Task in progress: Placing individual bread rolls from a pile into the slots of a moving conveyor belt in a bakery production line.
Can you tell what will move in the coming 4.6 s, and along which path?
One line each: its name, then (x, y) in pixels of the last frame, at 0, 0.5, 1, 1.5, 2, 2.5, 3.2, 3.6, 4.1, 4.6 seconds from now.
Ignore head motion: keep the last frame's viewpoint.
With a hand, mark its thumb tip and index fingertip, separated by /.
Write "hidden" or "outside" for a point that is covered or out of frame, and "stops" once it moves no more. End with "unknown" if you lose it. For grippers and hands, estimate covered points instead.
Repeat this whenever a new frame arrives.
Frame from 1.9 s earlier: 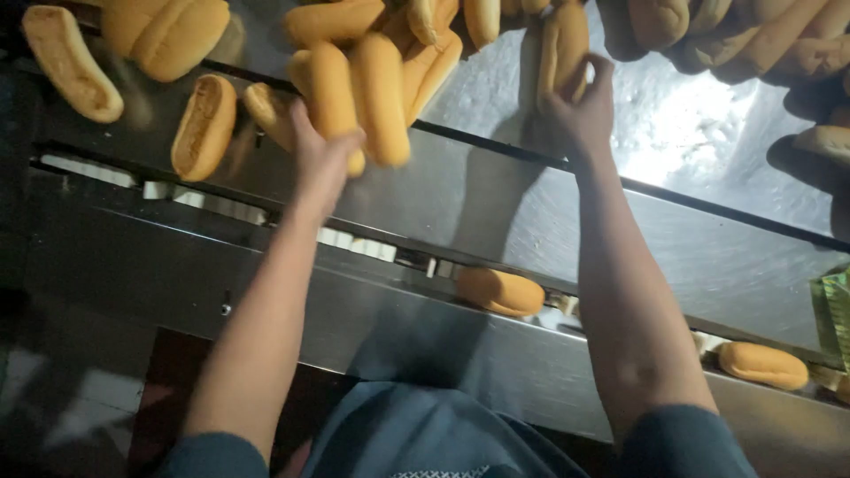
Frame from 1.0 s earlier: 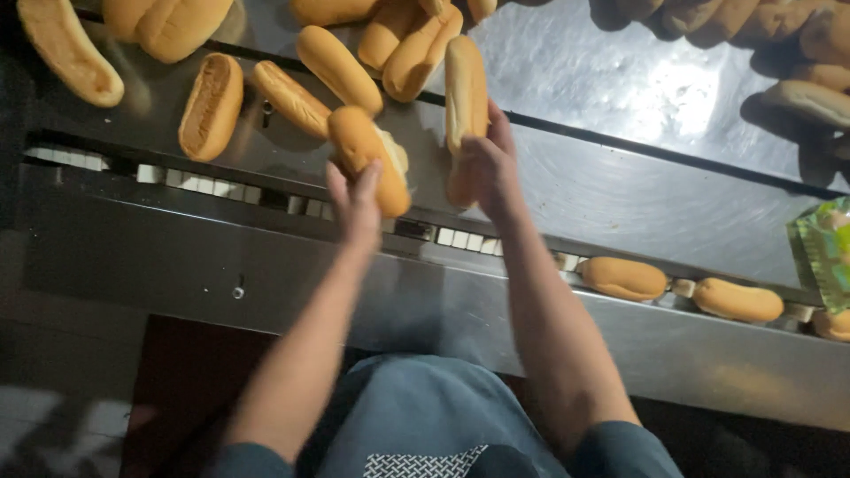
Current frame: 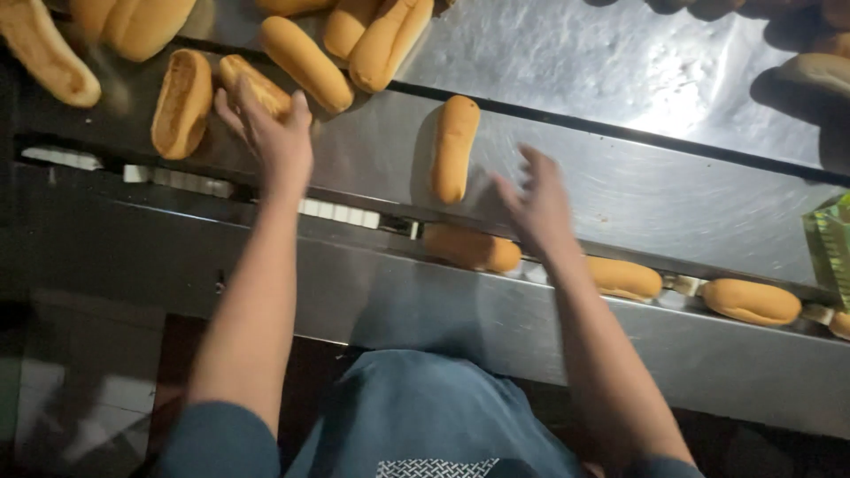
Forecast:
curved bread roll: (305, 62) (305, 62) (305, 62) (314, 58) (341, 88) (519, 61) (523, 92) (391, 186) (402, 232) outside
golden bread roll: (454, 147) (438, 202) (467, 246) outside stops
slim bread roll: (255, 88) (288, 188) (360, 240) (717, 259) stops
creased bread roll: (390, 40) (390, 40) (390, 40) (390, 40) (390, 40) (390, 40) (390, 40) (390, 40) (390, 40) (392, 124)
long bread roll: hidden hidden hidden hidden hidden hidden outside (598, 112) (526, 270) outside
green plastic bread packet: (831, 250) (831, 250) (831, 250) (831, 250) (831, 250) (831, 250) (831, 250) (831, 250) (831, 250) outside
left hand: (296, 98)/(243, 75) (313, 195)/(291, 174) (361, 250)/(374, 220) (367, 98)/(316, 57) (355, 138)/(332, 78) (509, 104)/(506, 47) (514, 131)/(507, 68) (382, 199)/(371, 159) (377, 244)/(401, 222) (396, 168)/(443, 117)
right hand: (495, 178)/(520, 148) (426, 233)/(441, 175) (479, 271)/(481, 242) (597, 148)/(611, 122) (736, 25)/outside outside (683, 37)/(718, 32) (575, 158)/(595, 140) (540, 277)/(530, 247) (798, 250)/(840, 208)

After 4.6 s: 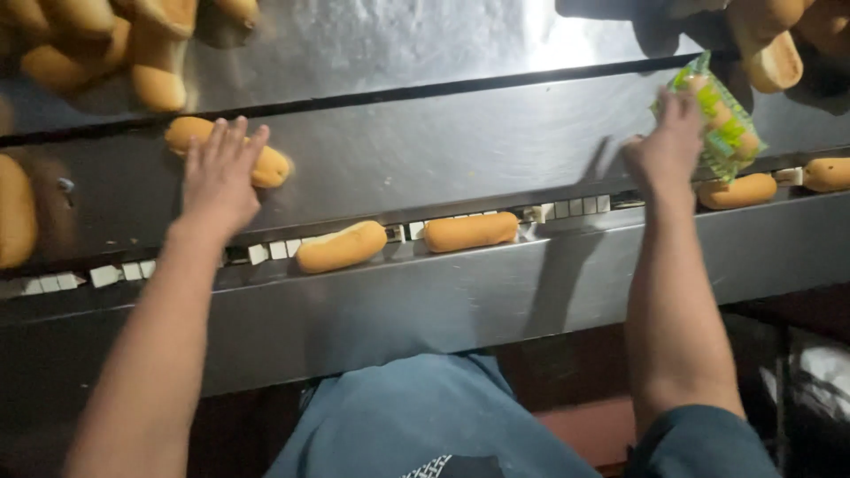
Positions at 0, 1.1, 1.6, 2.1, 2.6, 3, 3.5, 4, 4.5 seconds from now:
creased bread roll: (228, 151) (398, 212) (473, 214) (526, 208) (637, 182) (637, 182) (637, 182) (637, 182) hidden
pale-edged bread roll: (773, 61) (760, 182) (836, 150) outside outside outside outside hidden hidden
long bread roll: hidden hidden outside outside outside (657, 153) (798, 174) stops
long pale bread roll: outside outside outside outside outside (576, 61) (443, 229) (592, 192) (592, 192)
green plastic bread packet: (711, 119) (684, 128) (684, 128) (684, 128) (684, 128) (684, 128) (684, 128) (669, 119) (715, 113)
split-top bread roll: hidden hidden hidden hidden (366, 56) (366, 56) (366, 56) (366, 56) (357, 89)
left hand: (239, 193)/(264, 128) (435, 228)/(394, 189) (486, 240)/(461, 190) (524, 223)/(533, 208) (612, 9)/outside (537, 103)/(516, 70) (391, 262)/(397, 234) (465, 230)/(457, 196) (287, 169)/(252, 151)
right hand: (642, 141)/(662, 90) (756, 175)/(763, 178) (746, 175)/(761, 147) outside (827, 93)/(836, 81) (643, 190)/(651, 161) (661, 205)/(658, 175) (703, 153)/(728, 117) (357, 138)/(370, 106)

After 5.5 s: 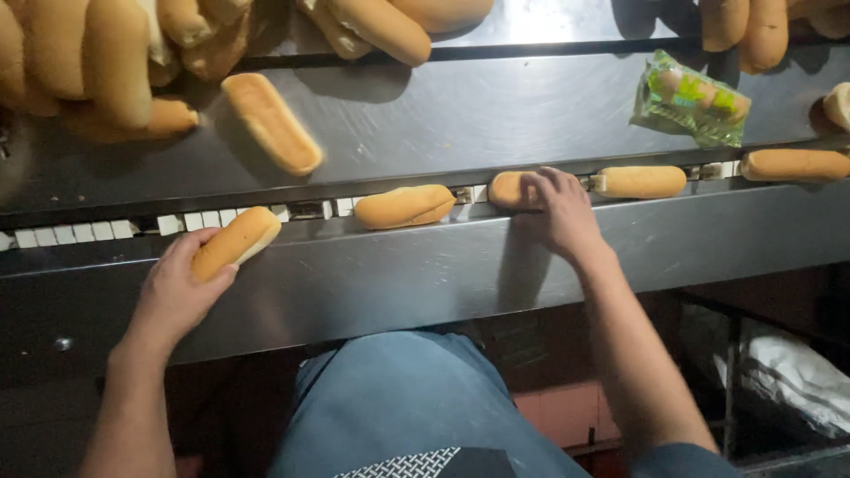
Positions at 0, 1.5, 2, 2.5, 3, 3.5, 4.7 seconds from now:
flat browned bread roll: (521, 190) (705, 161) hidden hidden hidden hidden hidden
golden bread roll: (236, 243) (450, 190) (450, 190) (450, 190) (450, 190) (450, 190) hidden
flat-bottomed bread roll: (271, 122) (270, 117) (217, 219) (321, 213) (433, 171) stops
golden bread roll: (382, 24) (356, 30) (364, 219) (433, 198) (538, 158) stops
golden bread roll: hidden hidden hidden outside outside (148, 198) (296, 280)
golden bread roll: (445, 11) (445, 11) (445, 11) (445, 11) outside (333, 181) (480, 244)
small bread roll: hidden hidden (269, 25) (269, 25) (269, 25) (269, 25) (298, 120)
hollow-bottomed bread roll: hidden hidden hidden (106, 53) (106, 53) (106, 53) outside
hollow-bottomed bread roll: hidden hidden hidden (48, 28) (48, 28) (48, 28) (62, 71)
left hand: (228, 271)/(219, 238) (305, 162)/(273, 119) (225, 211)/(221, 199) (316, 228)/(299, 200) (336, 13)/outside (192, 216)/(170, 183) (107, 104)/(77, 100)
right hand: (519, 224)/(525, 181) (380, 74)/(378, 29) (417, 233)/(398, 192) (458, 215)/(455, 193) (450, 23)/outside (383, 208)/(369, 169) (328, 149)/(331, 127)

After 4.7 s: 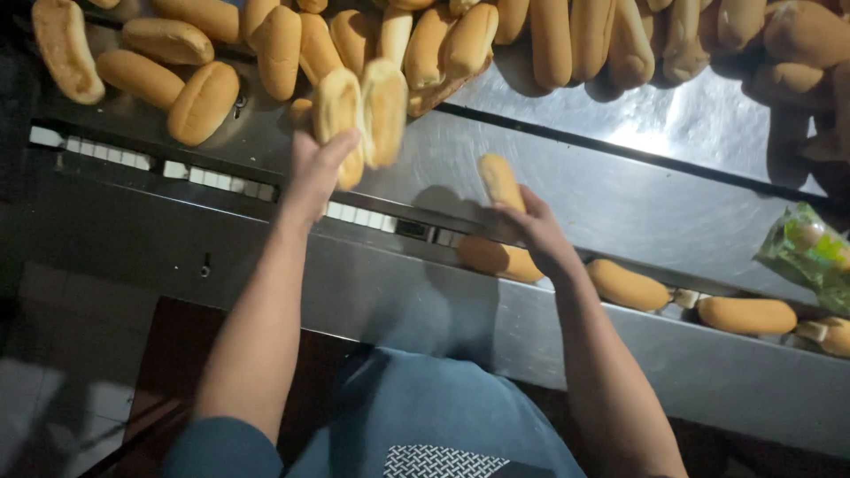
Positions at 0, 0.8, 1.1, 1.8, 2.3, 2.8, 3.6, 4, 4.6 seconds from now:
small bread roll: (502, 186) (651, 281) (732, 333) (732, 333) (732, 333) (732, 333) (732, 333) hidden hidden
hollow-bottomed bread roll: (337, 122) (374, 269) (271, 232) (354, 241) (474, 222) stops
hollow-bottomed bread roll: (384, 113) (432, 267) (446, 267) (443, 261) (622, 301) stops
large bread roll: hidden hidden hidden hidden (485, 41) (441, 120) (404, 251) (369, 240) (345, 226)
golden bread roll: hidden hidden hidden (547, 63) (554, 39) (543, 163) (401, 233) (434, 224) (447, 246)
left hand: (376, 132)/(343, 118) (417, 251)/(413, 234) (281, 194)/(291, 195) (383, 235)/(372, 208) (463, 109)/(447, 53) (429, 172)/(420, 137) (366, 254)/(394, 239) (381, 273)/(372, 232) (344, 224)/(348, 210)
right hand: (496, 208)/(500, 189) (442, 251)/(450, 230) (462, 233)/(477, 221) (475, 262)/(482, 234) (552, 74)/(565, 42) (536, 204)/(549, 181) (446, 261)/(447, 189) (424, 252)/(447, 211) (459, 263)/(454, 234)

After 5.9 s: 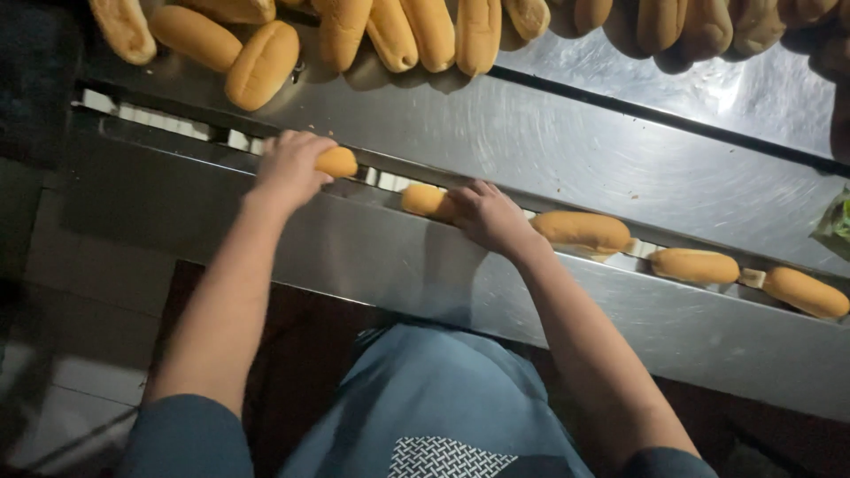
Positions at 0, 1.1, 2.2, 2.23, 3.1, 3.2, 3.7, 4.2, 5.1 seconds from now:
slim orange bread roll: (329, 161) (611, 234) (611, 234) (611, 234) (611, 234) (611, 234) (611, 234) (611, 234) hidden
long slim bread roll: (432, 203) (735, 262) (735, 262) (735, 262) (735, 262) (735, 262) hidden hidden hidden
creased bread roll: hidden (624, 78) (462, 186) (467, 186) (630, 219) stops
plump bread roll: hidden (529, 103) (360, 156) (368, 160) (435, 196) (401, 175) (437, 186) (636, 235) (636, 235)
plump bread roll: hidden (574, 33) (425, 126) (433, 129) (512, 185) (571, 171) (580, 190) (779, 237) (779, 237)
smooth oval bread roll: (343, 29) (343, 29) (343, 29) (343, 29) (343, 29) (343, 29) (343, 29) (387, 13) (362, 169)
split-top bread roll: hidden (659, 24) (659, 24) (659, 24) (659, 24) (659, 24) (659, 24) (657, 4) (470, 207)
left hand: (328, 180)/(334, 147) (562, 171)/(559, 110) (377, 136)/(334, 108) (384, 140)/(341, 110) (448, 175)/(423, 137) (390, 146)/(355, 133) (416, 183)/(383, 167) (397, 62)/(352, 13) (354, 192)/(363, 159)
right hand: (459, 223)/(451, 194) (558, 108)/(564, 105) (456, 216)/(450, 179) (463, 211)/(462, 175) (470, 188)/(473, 172) (540, 172)/(556, 156) (546, 224)/(550, 205) (624, 48)/(671, 4) (495, 228)/(489, 199)

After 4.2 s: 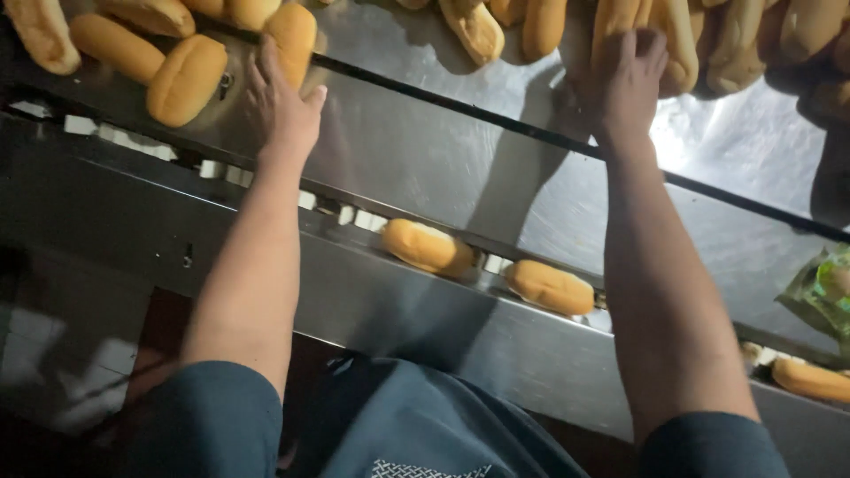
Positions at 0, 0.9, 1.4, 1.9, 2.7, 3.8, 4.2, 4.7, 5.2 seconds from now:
smooth oval bread roll: (290, 44) (266, 208) (709, 354) stops
split-top bread roll: (618, 33) (412, 236) (818, 376) (818, 376) (818, 376) (818, 376) (818, 376) hidden hidden
wide split-top bread roll: (186, 80) (186, 80) (186, 80) (194, 88) (264, 197) (443, 248) stops
creased bread roll: hidden hidden (656, 45) (596, 79) (331, 246) (564, 283) stops
smooth bread roll: hidden (472, 31) (472, 31) (472, 31) (472, 31) (460, 17) (359, 137) (247, 200) (339, 216)
golden bread roll: hidden hidden hidden hidden hidden (619, 118) (461, 180) (399, 235) (451, 259)
left hand: (321, 88)/(264, 37) (278, 219)/(290, 186) (236, 121)/(183, 79) (220, 123)/(170, 85) (242, 208)/(262, 176) (476, 75)/(481, 44) (322, 122)/(329, 95) (222, 198)/(221, 173) (324, 198)/(323, 175)
right hand: (574, 83)/(623, 40) (420, 269)/(414, 239) (582, 175)/(602, 151) (596, 121)/(623, 88) (387, 256)/(393, 227) (605, 193)/(606, 169) (502, 212)/(487, 154) (408, 259)/(399, 214) (477, 229)/(489, 203)

